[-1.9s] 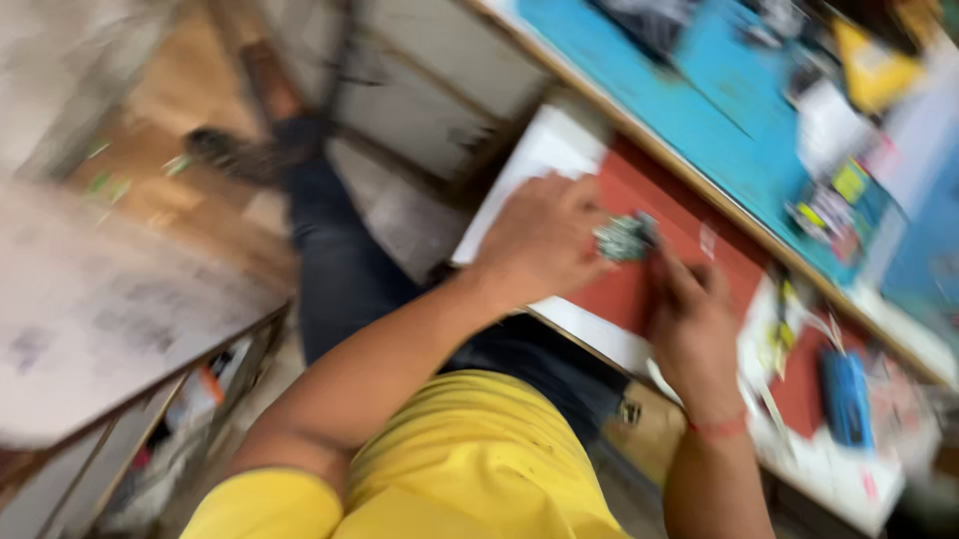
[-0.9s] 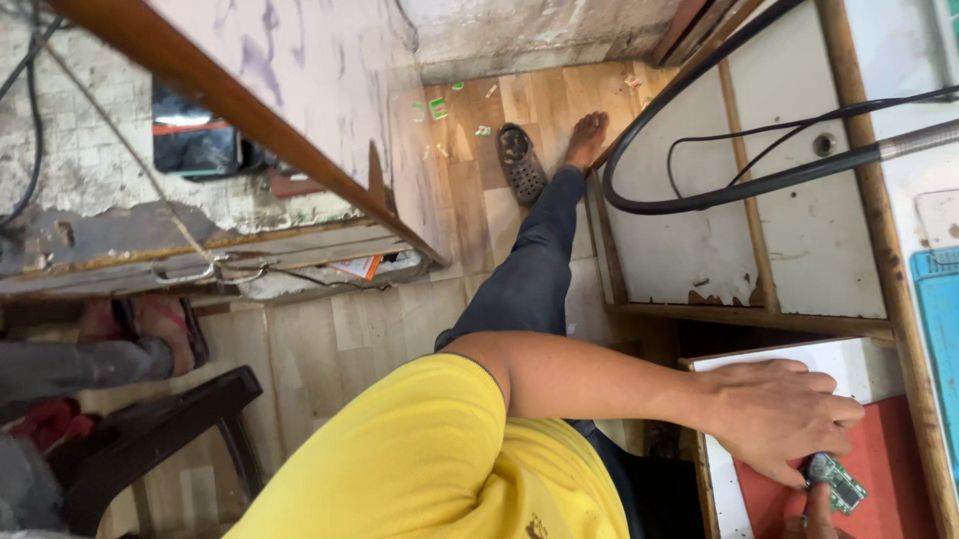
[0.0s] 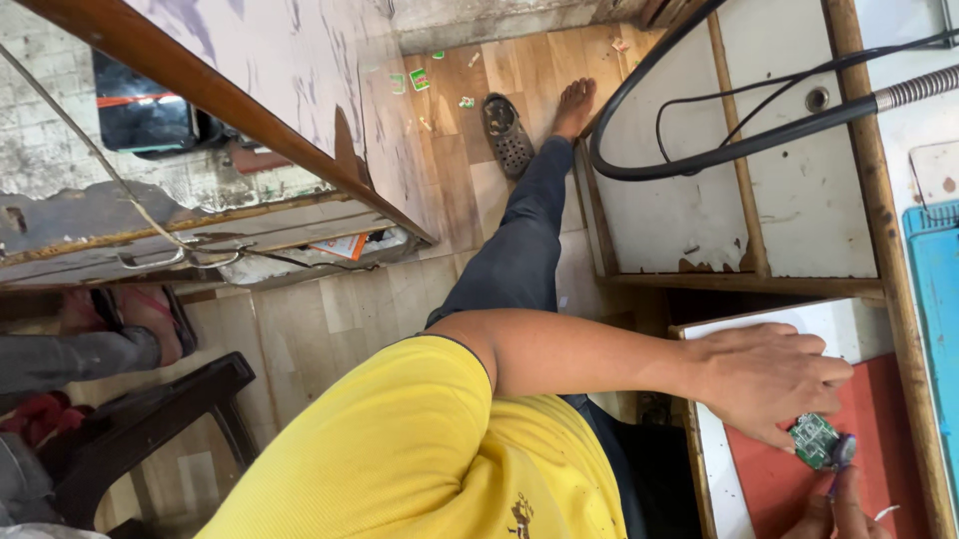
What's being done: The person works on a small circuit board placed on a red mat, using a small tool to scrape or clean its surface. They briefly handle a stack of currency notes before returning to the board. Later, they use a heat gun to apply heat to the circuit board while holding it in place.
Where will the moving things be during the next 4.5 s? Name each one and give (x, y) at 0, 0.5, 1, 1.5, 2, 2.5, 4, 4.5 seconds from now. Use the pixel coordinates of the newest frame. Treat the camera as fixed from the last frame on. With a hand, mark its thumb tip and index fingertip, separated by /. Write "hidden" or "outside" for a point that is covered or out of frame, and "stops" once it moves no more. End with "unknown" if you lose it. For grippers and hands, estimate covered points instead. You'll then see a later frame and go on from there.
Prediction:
small green circuit board: (820, 442) (777, 438) (777, 438) (777, 438) (860, 452) (807, 428) (789, 410) (772, 404)
purple toothbrush: (841, 461) (775, 436) (750, 440) (778, 454) (832, 454) (841, 471) (789, 410) (758, 402)
left hand: (777, 442)/(793, 403) (615, 155)/(636, 132) (579, 101)/(588, 72) (514, 330)/(515, 317) (822, 457)/(866, 420) (794, 433)/(846, 402) (785, 420)/(834, 395) (769, 419)/(827, 398)
right hand: (806, 484)/(834, 467) (762, 476)/(783, 462) (740, 471)/(759, 457) (760, 484)/(782, 472) (791, 510)/(830, 466) (783, 509)/(832, 475) (756, 485)/(812, 438) (788, 502)/(805, 426)

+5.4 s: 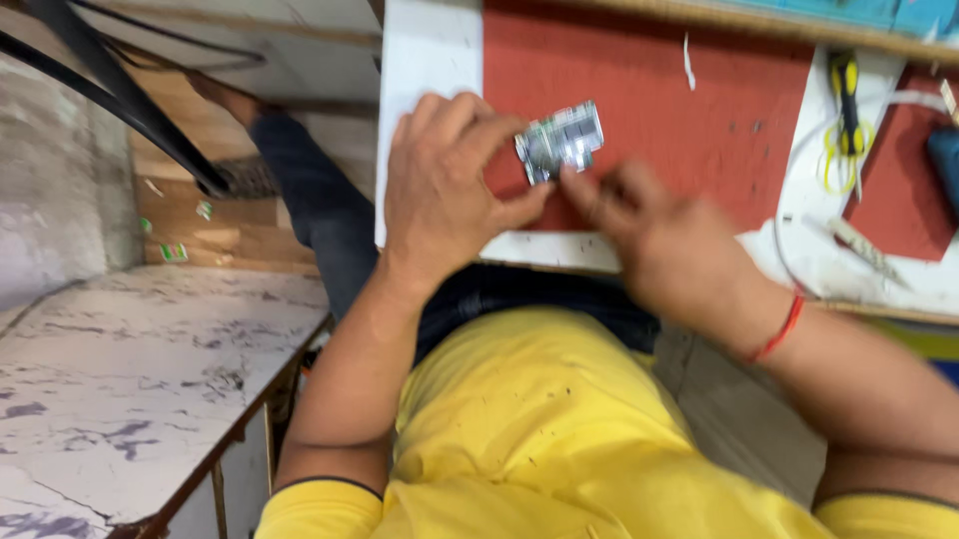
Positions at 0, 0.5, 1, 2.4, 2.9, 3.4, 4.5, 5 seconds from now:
small green circuit board: (559, 142) (574, 128) (569, 131) (571, 128) (562, 133) (555, 125) (568, 147) (569, 148)
purple toothbrush: (551, 168) (576, 143) (605, 80) (607, 96) (579, 98) (575, 92) (559, 172) (560, 164)
left hand: (541, 191)/(523, 136) (563, 181)/(533, 121) (560, 183)/(535, 127) (568, 177)/(537, 121) (578, 191)/(550, 117) (868, 509)/(916, 400) (556, 196)/(534, 142) (557, 193)/(533, 137)
right hand: (644, 211)/(585, 148) (642, 195)/(600, 123) (639, 190)/(605, 107) (653, 184)/(616, 101) (632, 170)/(596, 107) (623, 162)/(592, 105) (640, 215)/(598, 153) (639, 214)/(600, 146)

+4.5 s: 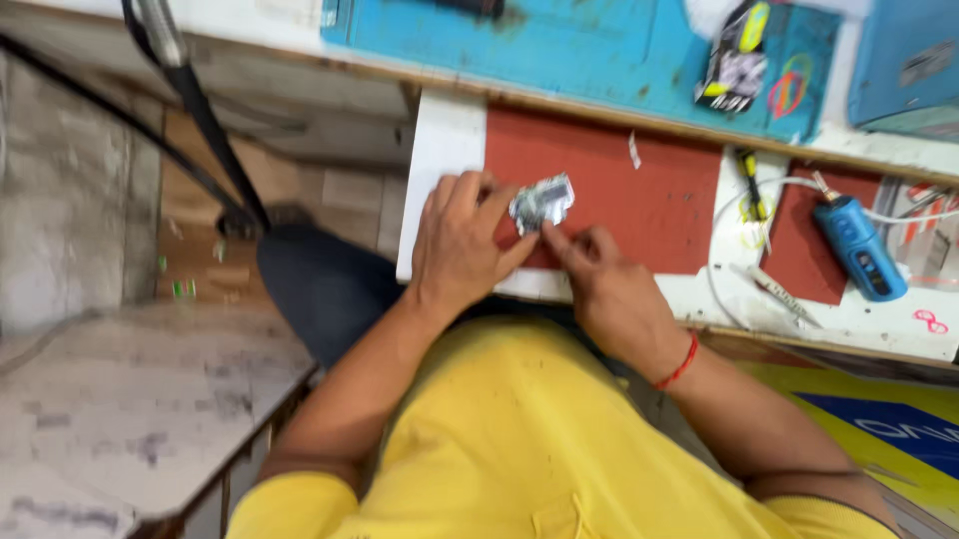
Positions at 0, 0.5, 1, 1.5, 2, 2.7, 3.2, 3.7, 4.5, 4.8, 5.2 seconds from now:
small green circuit board: (541, 204) (542, 205) (536, 205) (533, 198) (537, 191) (535, 194) (528, 195) (526, 195) (531, 197) (526, 191) (532, 180)
purple toothbrush: (533, 223) (535, 216) (549, 191) (559, 182) (553, 185) (554, 169) (549, 197) (510, 213) (521, 225) (517, 202) (521, 193)
left hand: (531, 241)/(514, 198) (531, 238)/(514, 194) (523, 240)/(520, 177) (523, 229)/(515, 167) (526, 221)/(520, 160) (521, 228)/(515, 170) (523, 226)/(513, 181) (515, 229)/(503, 183) (519, 232)/(507, 168) (516, 222)/(513, 168) (513, 216)/(506, 160)
right hand: (597, 260)/(564, 210) (596, 258)/(565, 204) (587, 256)/(555, 204) (587, 267)/(557, 215) (571, 251)/(560, 195) (590, 239)/(551, 192) (595, 246)/(557, 194) (577, 238)/(533, 201) (573, 243)/(531, 199) (570, 244)/(537, 196) (569, 239)/(540, 189)

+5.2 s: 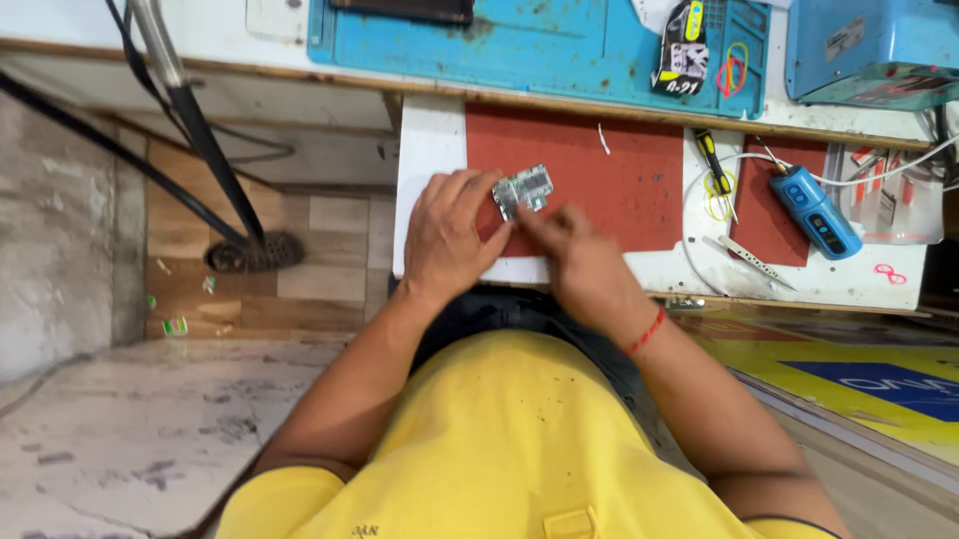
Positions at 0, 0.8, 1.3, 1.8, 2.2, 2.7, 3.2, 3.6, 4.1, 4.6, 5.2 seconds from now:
purple toothbrush: (514, 204) (532, 204) (530, 188) (541, 171) (527, 207) (528, 199) (535, 174) (541, 203) (518, 206) (530, 173) (496, 215)

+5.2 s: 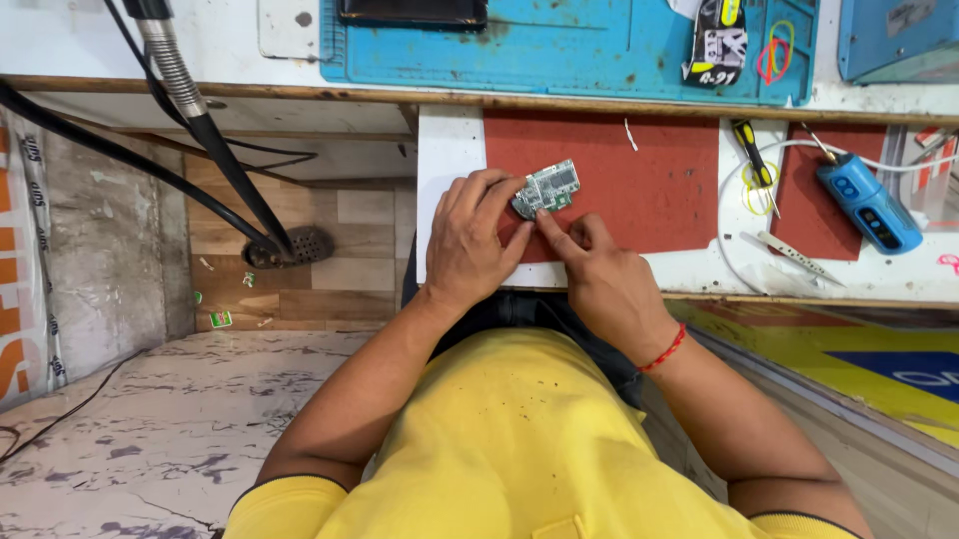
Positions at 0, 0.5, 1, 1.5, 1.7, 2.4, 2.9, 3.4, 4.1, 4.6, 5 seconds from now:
purple toothbrush: (527, 211) (541, 195) (544, 206) (543, 191) (534, 202) (543, 202) (563, 212) (567, 185) (557, 195) (565, 173) (538, 208)
left hand: (531, 226)/(517, 182) (536, 230)/(520, 181) (538, 214)/(524, 158) (538, 214)/(527, 163) (534, 225)/(525, 174) (535, 221)/(522, 173) (533, 222)/(522, 175) stops
right hand: (598, 247)/(560, 201) (593, 245)/(552, 196) (604, 240)/(570, 182) (604, 228)/(572, 172) (598, 244)/(562, 194) (605, 234)/(566, 188) (607, 238)/(578, 189) (612, 228)/(569, 185) (597, 240)/(566, 189) (595, 257)/(564, 208) (587, 243)/(558, 190)

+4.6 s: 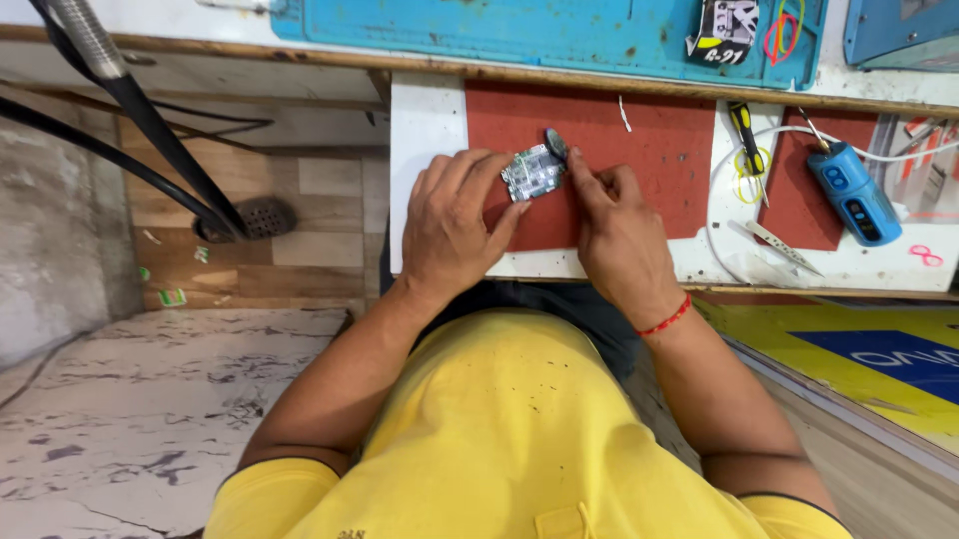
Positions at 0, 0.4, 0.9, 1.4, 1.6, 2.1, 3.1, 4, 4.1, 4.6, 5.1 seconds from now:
small green circuit board: (533, 172) (538, 171) (538, 162) (538, 172) (541, 170) (536, 167) (544, 168) (533, 146) (533, 149) (530, 152) (526, 151)
purple toothbrush: (559, 148) (529, 187) (540, 155) (533, 195) (524, 191) (517, 189) (552, 171) (522, 158) (524, 162) (535, 152) (552, 124)
left hand: (519, 208)/(508, 157) (520, 208)/(509, 156) (520, 205)/(507, 148) (521, 208)/(508, 151) (522, 208)/(508, 147) (522, 207)/(515, 146) (525, 207)/(513, 160) (513, 190)/(506, 138) (515, 189)/(506, 140) (513, 195)/(505, 137) (518, 188)/(504, 133)
right hand: (587, 241)/(556, 187) (580, 226)/(551, 167) (586, 222)/(548, 167) (575, 231)/(533, 168) (576, 236)/(537, 174) (576, 228)/(549, 174) (592, 219)/(568, 155) (571, 203)/(535, 153) (578, 200)/(542, 146) (579, 207)/(545, 155) (590, 214)/(556, 161)

